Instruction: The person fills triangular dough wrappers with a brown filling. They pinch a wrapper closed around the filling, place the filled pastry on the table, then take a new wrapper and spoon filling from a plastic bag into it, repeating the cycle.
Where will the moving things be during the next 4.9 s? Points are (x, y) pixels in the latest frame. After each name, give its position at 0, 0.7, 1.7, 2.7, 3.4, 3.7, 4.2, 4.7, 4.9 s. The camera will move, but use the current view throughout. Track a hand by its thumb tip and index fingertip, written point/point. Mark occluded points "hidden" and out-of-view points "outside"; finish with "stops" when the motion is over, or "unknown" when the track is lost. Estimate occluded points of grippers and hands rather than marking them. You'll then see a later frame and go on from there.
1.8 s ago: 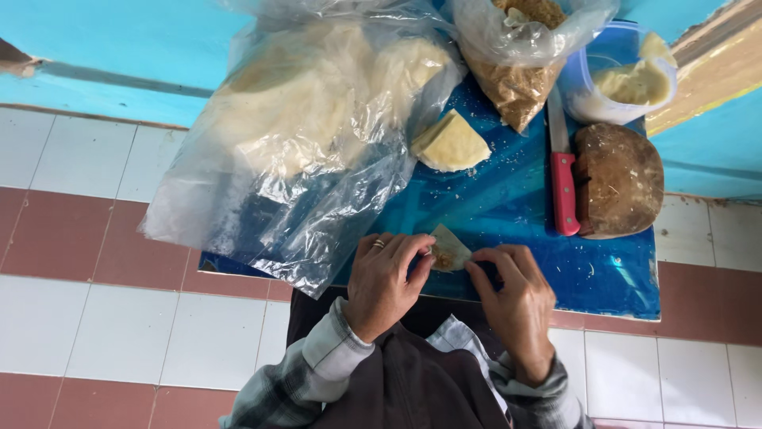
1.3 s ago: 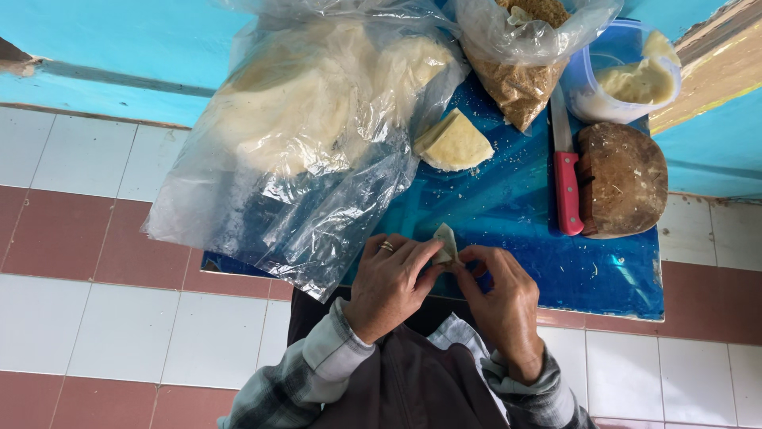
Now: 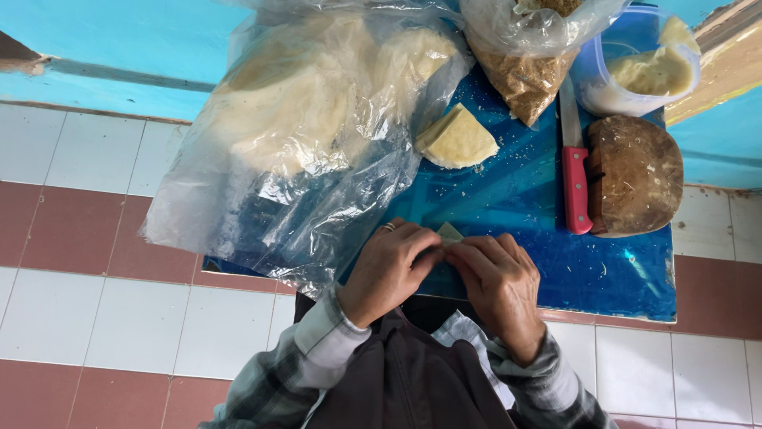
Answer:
triangular dough wrapper: hidden hidden hidden hidden hidden hidden (451, 133) (470, 134) (503, 107)
left hand: (437, 255)/(435, 245) (440, 251)/(437, 239) (442, 241)/(442, 230) (447, 243)/(443, 225) outside (287, 221)/(286, 194) (417, 149)/(420, 142) (440, 175)/(449, 157) (437, 171)/(441, 159)
right hand: (453, 263)/(452, 248) (451, 246)/(455, 236) (455, 246)/(459, 234) (465, 239)/(465, 220) (552, 263)/(558, 248) (524, 257)/(528, 240) (454, 149)/(458, 136) (491, 116)/(485, 115) (535, 92)/(524, 93)

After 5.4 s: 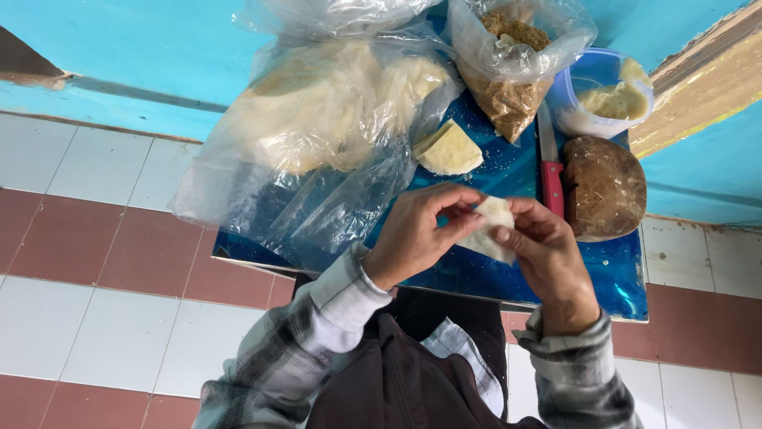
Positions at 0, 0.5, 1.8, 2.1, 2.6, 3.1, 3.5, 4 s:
triangular dough wrapper: (488, 229) (464, 248) (469, 261) stops
left hand: (483, 224)/(483, 204) (442, 282)/(447, 264) (444, 296)/(449, 276) stops
right hand: (501, 229)/(497, 207) (453, 285)/(457, 258) (601, 148)/(610, 126) (565, 212)/(542, 183) (469, 281)/(475, 245) (457, 279)/(470, 239) (464, 286)/(475, 249) (482, 297)/(492, 259)

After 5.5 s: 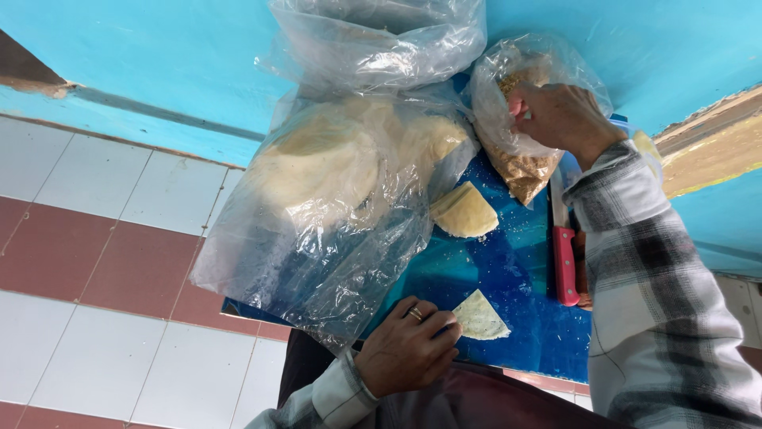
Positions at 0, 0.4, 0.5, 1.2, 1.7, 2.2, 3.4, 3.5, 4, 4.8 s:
triangular dough wrapper: (479, 318) (473, 315) (472, 314) (470, 314) (470, 314) (469, 310) (467, 308) (466, 307) (466, 302) (467, 300)
small plastic spoon: hidden hidden hidden (549, 90) (547, 91) (565, 91) (535, 95) (545, 93) (554, 93) (561, 95)
left hand: (453, 357)/(456, 331) (445, 350)/(452, 329) (443, 348)/(450, 328) (443, 346)/(448, 329) (443, 345)/(448, 328) (440, 342)/(445, 325) (438, 338)/(443, 323) (438, 337)/(443, 322) (438, 332)/(443, 319) (440, 328)/(445, 315)
right hand: (514, 128)/(520, 111) (519, 134)/(514, 121) (519, 136)/(512, 129) (569, 59)/(570, 60) (585, 75)/(589, 75) (611, 82)/(615, 83) (563, 84)/(566, 84) (581, 84)/(581, 87) (589, 89)/(589, 91) (597, 95)/(596, 96)

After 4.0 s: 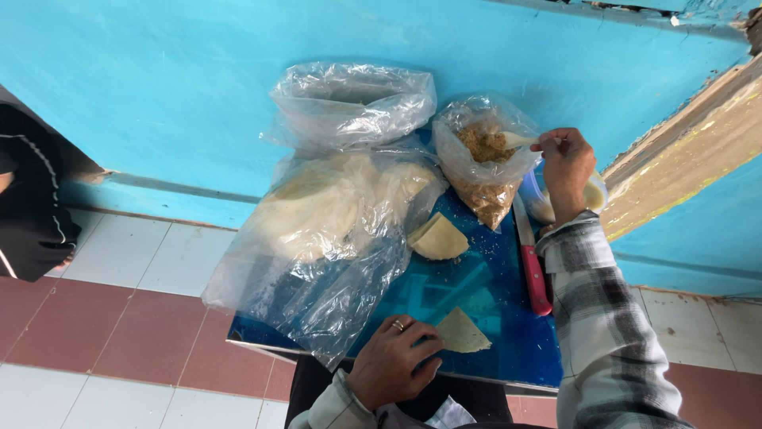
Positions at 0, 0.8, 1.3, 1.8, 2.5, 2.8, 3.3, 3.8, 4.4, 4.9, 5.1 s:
small plastic spoon: (519, 141) (525, 141) (503, 239) (473, 318) (475, 325) (475, 325) (478, 326) (484, 327) (545, 122) (492, 151) (492, 151)
left hand: (436, 365)/(440, 351) (438, 361)/(441, 347) (432, 332)/(421, 324) (435, 332)/(427, 320) (449, 333)/(439, 312) (451, 327)/(443, 310) (439, 327)/(435, 312) (450, 339)/(445, 331) (430, 339)/(428, 328) (436, 340)/(431, 336) (438, 345)/(432, 333)
right hand: (546, 134)/(547, 135) (555, 138)/(554, 139) (546, 240)/(543, 242) (505, 323)/(507, 319) (504, 335)/(506, 330) (503, 334)/(506, 329) (512, 336)/(515, 330) (520, 335)/(521, 332) (575, 120)/(572, 118) (487, 351)/(500, 343) (483, 349)/(491, 343)

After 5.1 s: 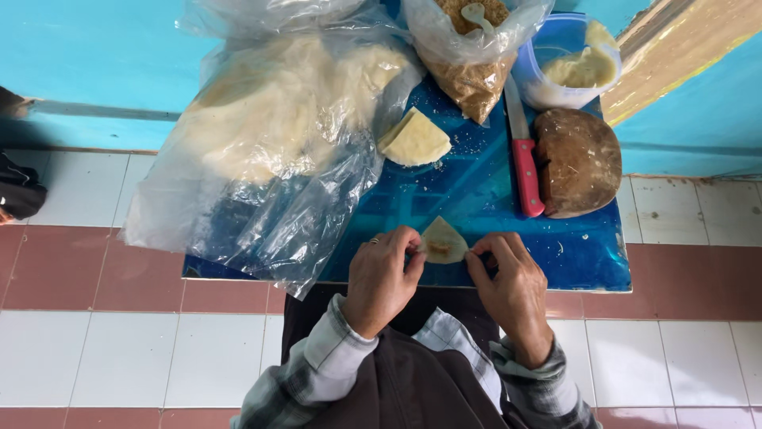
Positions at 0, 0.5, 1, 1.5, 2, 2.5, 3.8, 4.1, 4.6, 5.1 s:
triangular dough wrapper: (442, 243) (443, 238) (442, 237) (439, 230) (440, 223) (438, 226) (444, 226) (441, 209) (461, 183) hidden
left hand: (423, 255)/(416, 245) (441, 266)/(442, 250) (428, 257)/(436, 249) (430, 238)/(428, 237) (434, 244)/(433, 236) (431, 231)/(427, 226) (432, 235)/(438, 226) (432, 212)/(440, 195) (281, 234)/(288, 214) (263, 226)/(256, 195)
right hand: (470, 254)/(478, 248) (452, 267)/(460, 249) (448, 265)/(446, 247) (440, 244)/(446, 237) (443, 236)/(446, 226) (440, 247)/(442, 238) (453, 230)/(454, 221) (440, 243)/(445, 214) (472, 183)/(465, 175) outside

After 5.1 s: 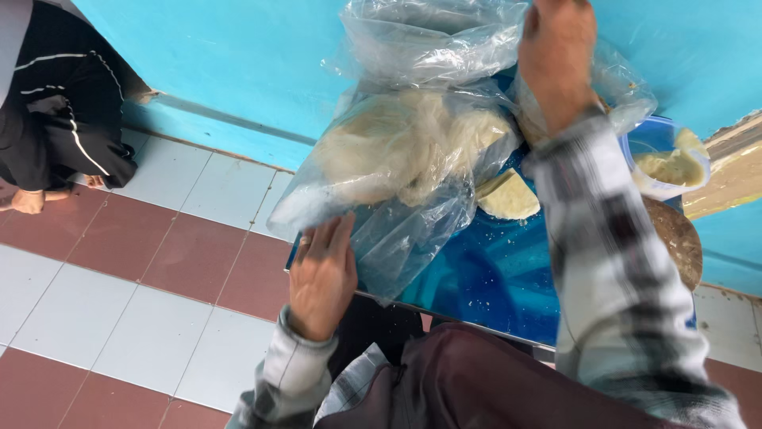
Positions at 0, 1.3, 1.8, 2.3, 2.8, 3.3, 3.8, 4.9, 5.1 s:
triangular dough wrapper: hidden hidden hidden (487, 188) (503, 186) (593, 202) (509, 288) stops
left hand: (344, 241)/(348, 212) (458, 217)/(471, 200) (458, 211)/(463, 202) (482, 228)/(499, 205) (473, 223)/(483, 200) (468, 224)/(483, 202) (477, 311)/(486, 296) (487, 316)/(491, 292) (487, 315)/(490, 293)
right hand: (536, 16)/(525, 1) (489, 203)/(486, 189) (497, 205)/(496, 194) (499, 195)/(501, 185) (526, 174)/(522, 170) (608, 197)/(609, 193) (540, 303)/(536, 280) (507, 309)/(517, 269) (497, 313)/(520, 268)

